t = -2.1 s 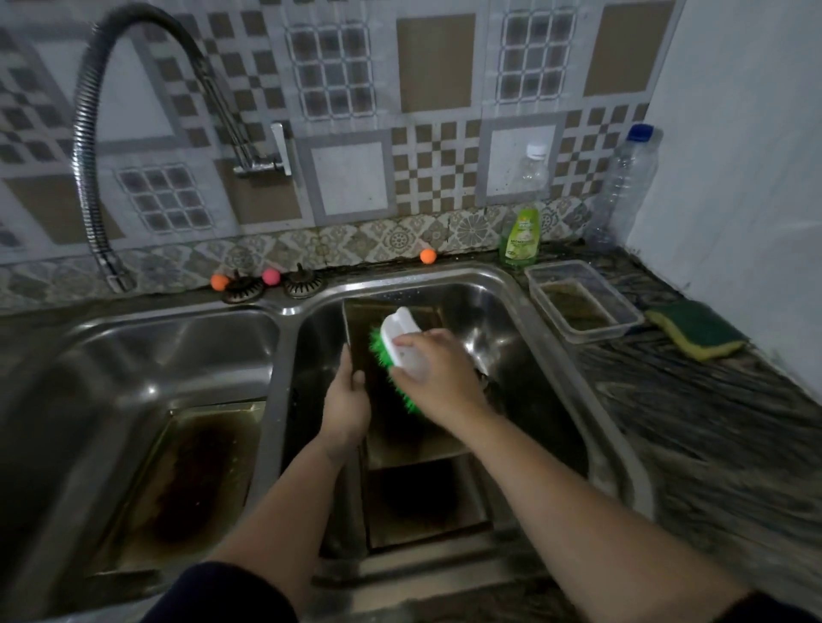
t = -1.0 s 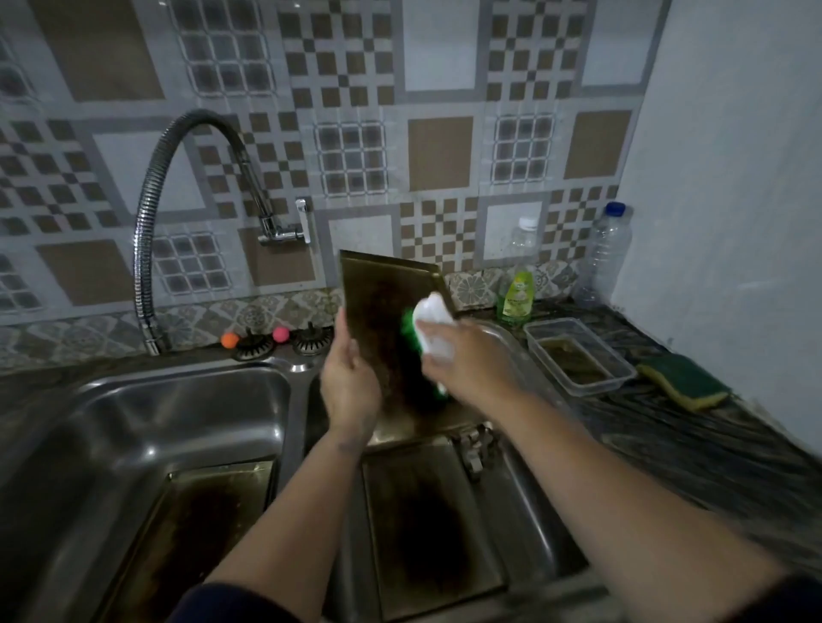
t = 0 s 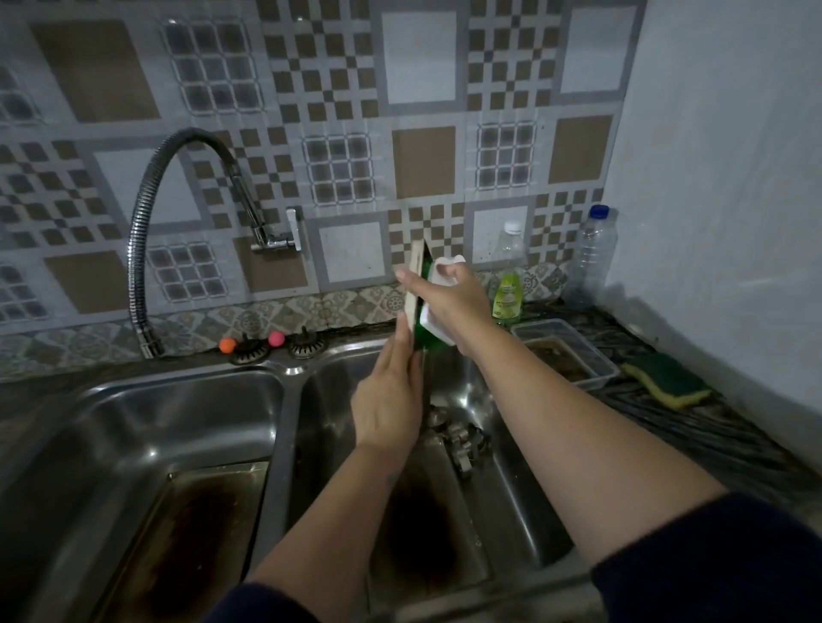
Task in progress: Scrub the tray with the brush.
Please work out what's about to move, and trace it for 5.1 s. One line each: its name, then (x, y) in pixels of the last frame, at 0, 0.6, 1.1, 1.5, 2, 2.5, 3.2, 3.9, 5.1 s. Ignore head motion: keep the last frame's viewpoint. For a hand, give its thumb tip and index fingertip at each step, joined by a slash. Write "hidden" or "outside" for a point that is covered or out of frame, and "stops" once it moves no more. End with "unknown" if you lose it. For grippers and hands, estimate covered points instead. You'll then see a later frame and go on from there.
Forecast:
white scrub brush with green bristles: (438, 303) (465, 335) (439, 322) (373, 312) (436, 294) (431, 337) (370, 304) (268, 436) (296, 429)
stained metal baking tray: (419, 328) (395, 382) (363, 353) (394, 347) (425, 338) (394, 343) (318, 356) (176, 503) (189, 545)
left hand: (415, 349)/(400, 303) (359, 382)/(336, 354) (325, 356)/(292, 329) (342, 351)/(332, 319) (374, 343)/(359, 313) (353, 347)/(334, 316) (282, 353)/(260, 319) (132, 489)/(105, 462) (213, 458)/(211, 431)
right hand: (399, 267)/(432, 264) (431, 299)/(441, 294) (424, 325)/(438, 299) (364, 319)/(367, 286) (425, 298)/(429, 271) (417, 320)/(427, 307) (337, 270)/(358, 254) (248, 444)/(262, 409) (282, 436)/(291, 403)

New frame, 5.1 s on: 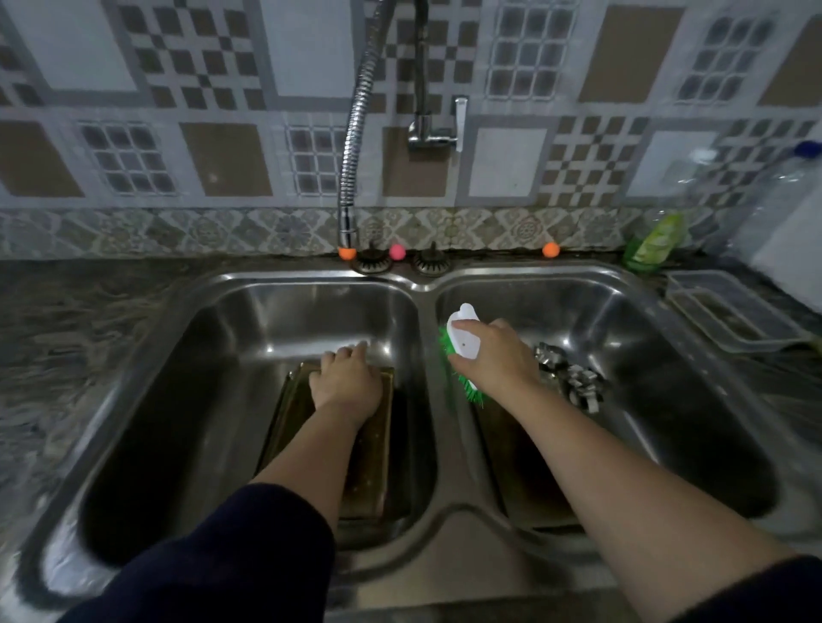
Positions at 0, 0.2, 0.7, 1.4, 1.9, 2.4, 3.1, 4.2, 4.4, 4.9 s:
white scrub brush with green bristles: (462, 347) (524, 333) (734, 275) (728, 292) (639, 309) (559, 310) (609, 256) (674, 242) (717, 247) (681, 242)
stained metal baking tray: (527, 462) (527, 462) (527, 462) (522, 443) (547, 394) (544, 312) (581, 281) (630, 251) (603, 283) (568, 308)
left hand: (373, 362)/(362, 336) (447, 342)/(444, 332) (510, 426)/(497, 418) (494, 426)/(475, 411) (540, 360)/(527, 333) (508, 308)/(499, 269) (549, 271)/(545, 227) (664, 277)/(646, 227) (585, 282)/(554, 246) (558, 298)/(521, 257)
right hand: (451, 351)/(453, 320) (511, 336)/(515, 299) (720, 273)/(729, 237) (717, 290)/(719, 264) (630, 311)/(629, 274) (549, 324)/(547, 285) (603, 253)/(602, 223) (653, 207)/(668, 188) (689, 204)/(680, 194) (662, 223)/(670, 209)

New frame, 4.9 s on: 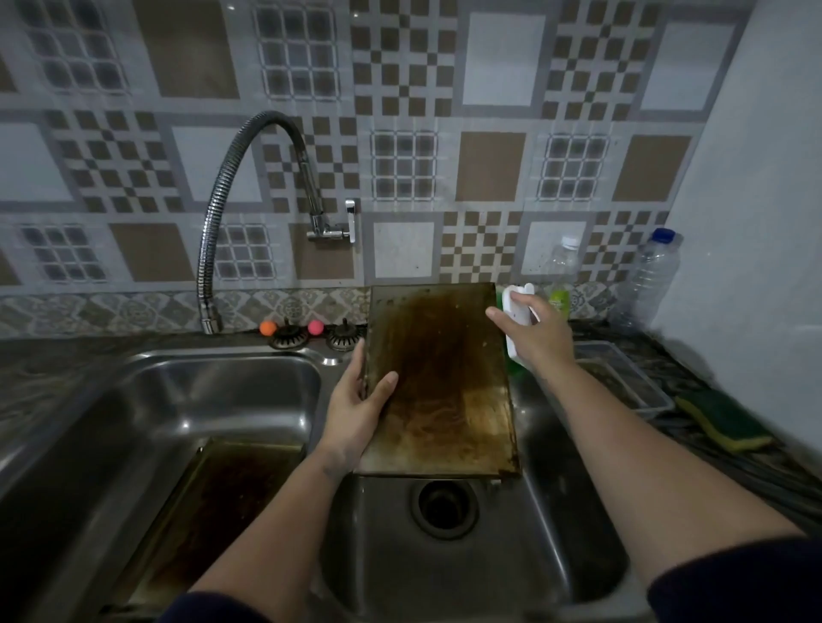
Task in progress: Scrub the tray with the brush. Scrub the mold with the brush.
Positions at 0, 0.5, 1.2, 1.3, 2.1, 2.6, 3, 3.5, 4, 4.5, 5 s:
white scrub brush with green bristles: (518, 321) (412, 357) (491, 272) (484, 301) (449, 318) (334, 371) (300, 435) (306, 438) (335, 436) (584, 353) (593, 373)
stained metal baking tray: (437, 382) (418, 336) (474, 347) (455, 334) (421, 301) (262, 427) (210, 501) (230, 517) (211, 517) stops
small metal cookie mold: hidden hidden hidden hidden hidden hidden hidden hidden hidden (463, 434) (473, 449)
left hand: (397, 375)/(375, 337) (375, 338)/(356, 301) (439, 335)/(420, 289) (425, 321)/(403, 279) (417, 346)/(400, 287) (215, 408)/(197, 373) (163, 480)/(128, 442) (190, 510)/(161, 469) (243, 452)/(229, 412) (440, 437)/(435, 408) (471, 424)/(462, 411)
right hand: (494, 306)/(511, 292) (394, 375)/(400, 337) (484, 253)/(491, 230) (478, 299)/(484, 269) (420, 262)/(439, 259) (300, 325)/(322, 325) (284, 452)/(294, 413) (290, 450)/(300, 410) (321, 445)/(329, 406) (569, 358)/(587, 327) (588, 375)/(597, 345)

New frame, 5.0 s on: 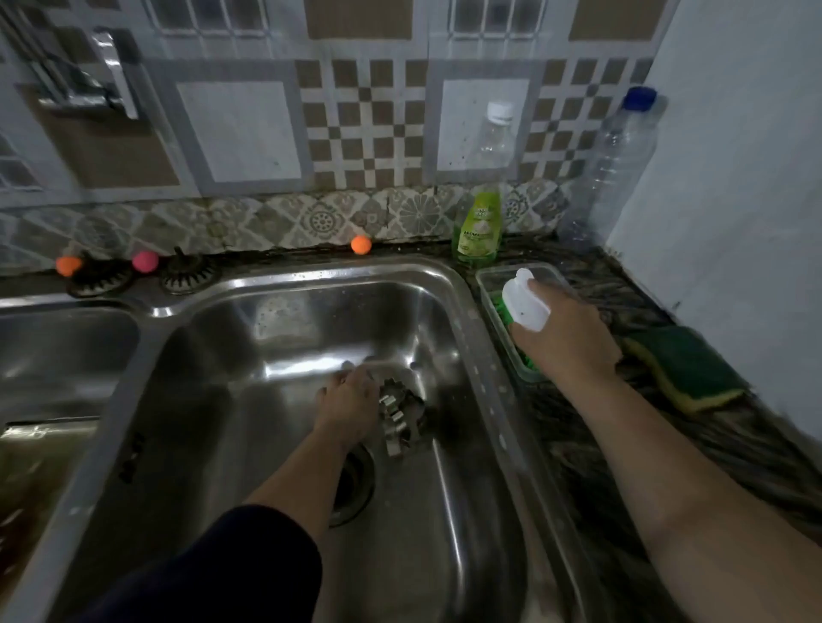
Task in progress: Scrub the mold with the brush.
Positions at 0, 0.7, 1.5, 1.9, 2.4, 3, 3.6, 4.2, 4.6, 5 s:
white scrub brush with green bristles: (521, 313) (521, 314) (367, 382) (326, 402) (311, 351) (325, 358) (307, 340) (234, 360) (206, 336) (71, 388)
small metal cookie mold: (361, 420) (387, 432) (327, 367) (285, 367) (306, 383) (303, 368) (279, 389) (203, 363) (116, 388) (32, 432)
left hand: (370, 381)/(364, 362) (402, 444)/(400, 433) (317, 346)/(344, 350) (277, 350)/(310, 371) (301, 351)/(338, 367) (275, 342)/(326, 355) (255, 347)/(311, 365) (148, 328)/(235, 338) (173, 401)/(143, 372) (53, 468)/(37, 406)
right hand: (513, 318)/(530, 274) (514, 319)/(533, 275) (349, 401)/(379, 327) (313, 441)/(331, 363) (299, 374)/(319, 297) (313, 393)/(330, 318) (306, 369)/(308, 298) (211, 382)/(237, 299) (185, 344)/(209, 282) (52, 402)/(71, 334)

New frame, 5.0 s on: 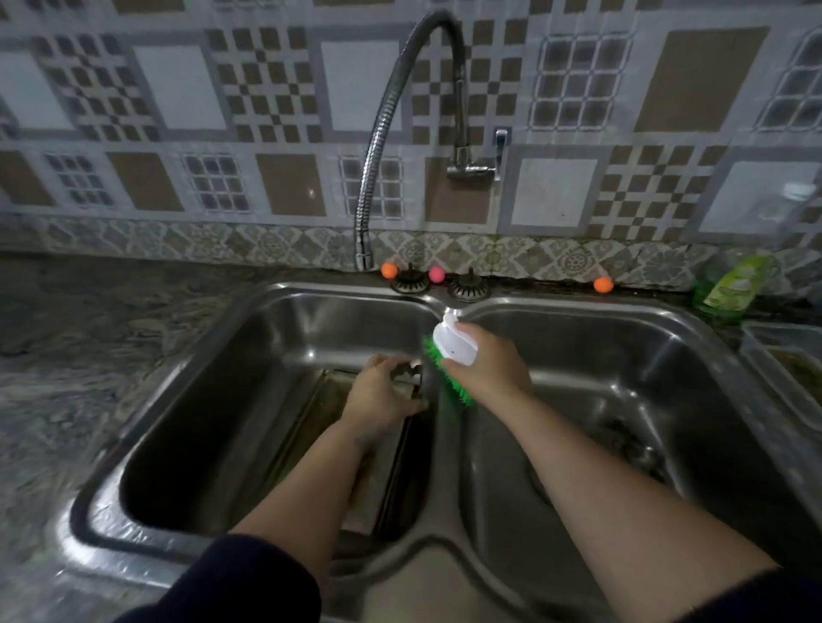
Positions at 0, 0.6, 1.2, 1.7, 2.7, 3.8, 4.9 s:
white scrub brush with green bristles: (451, 351) (441, 364) (608, 407) (705, 451) (716, 401) (696, 352) (579, 369)
small metal cookie mold: (408, 375) (357, 424) (346, 429) stops
metal outline cookie mold: (592, 498) (592, 498) (592, 498) (598, 497) (641, 359) (638, 376) (533, 355)
left hand: (426, 401)/(411, 359) (367, 447)/(355, 398) (499, 381)/(497, 356) (610, 509)/(589, 486) (620, 347)/(653, 342) (656, 397)/(668, 355) (541, 365)/(555, 351)
right hand: (445, 357)/(452, 316) (435, 388)/(446, 330) (599, 429)/(617, 366) (697, 476)/(716, 412) (708, 421)/(727, 354) (686, 356)/(698, 302) (582, 399)/(573, 335)

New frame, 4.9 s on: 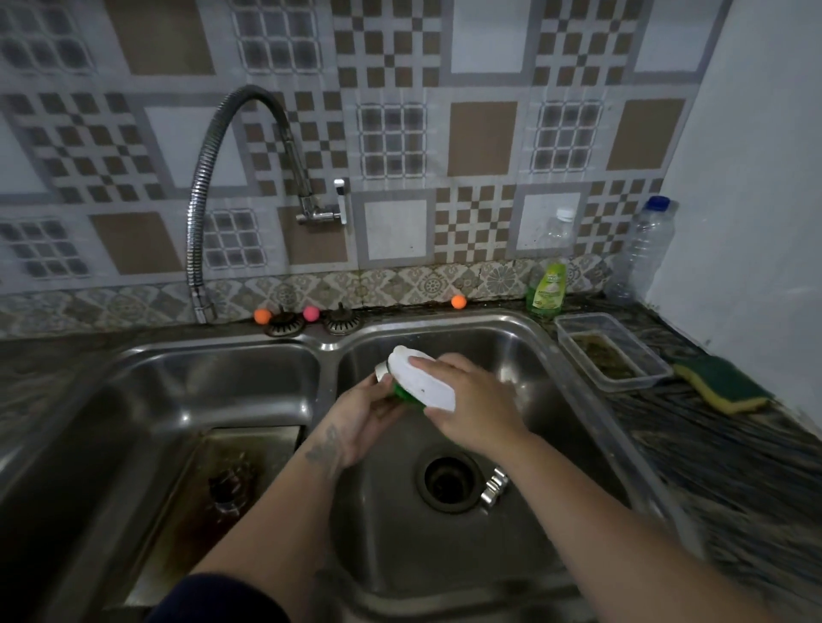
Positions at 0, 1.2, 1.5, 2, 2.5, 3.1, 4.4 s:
white scrub brush with green bristles: (420, 379) (306, 413) (404, 408) (599, 339) (596, 339) (541, 358) (491, 390)
metal outline cookie mold: (385, 374) (227, 497) stops
fluted metal cookie mold: (495, 486) (495, 486) (495, 486) (495, 486) (498, 488) (486, 371) (453, 383)
left hand: (394, 381)/(406, 366) (236, 461)/(238, 431) (314, 409)/(320, 390) (489, 471)/(485, 473) (502, 475)/(497, 471) (479, 362)/(482, 358) (441, 357)/(467, 379)
right hand: (426, 404)/(411, 351) (305, 433)/(306, 381) (399, 425)/(407, 375) (591, 349)/(612, 322) (592, 342)/(597, 316) (535, 369)/(542, 329) (490, 375)/(502, 355)

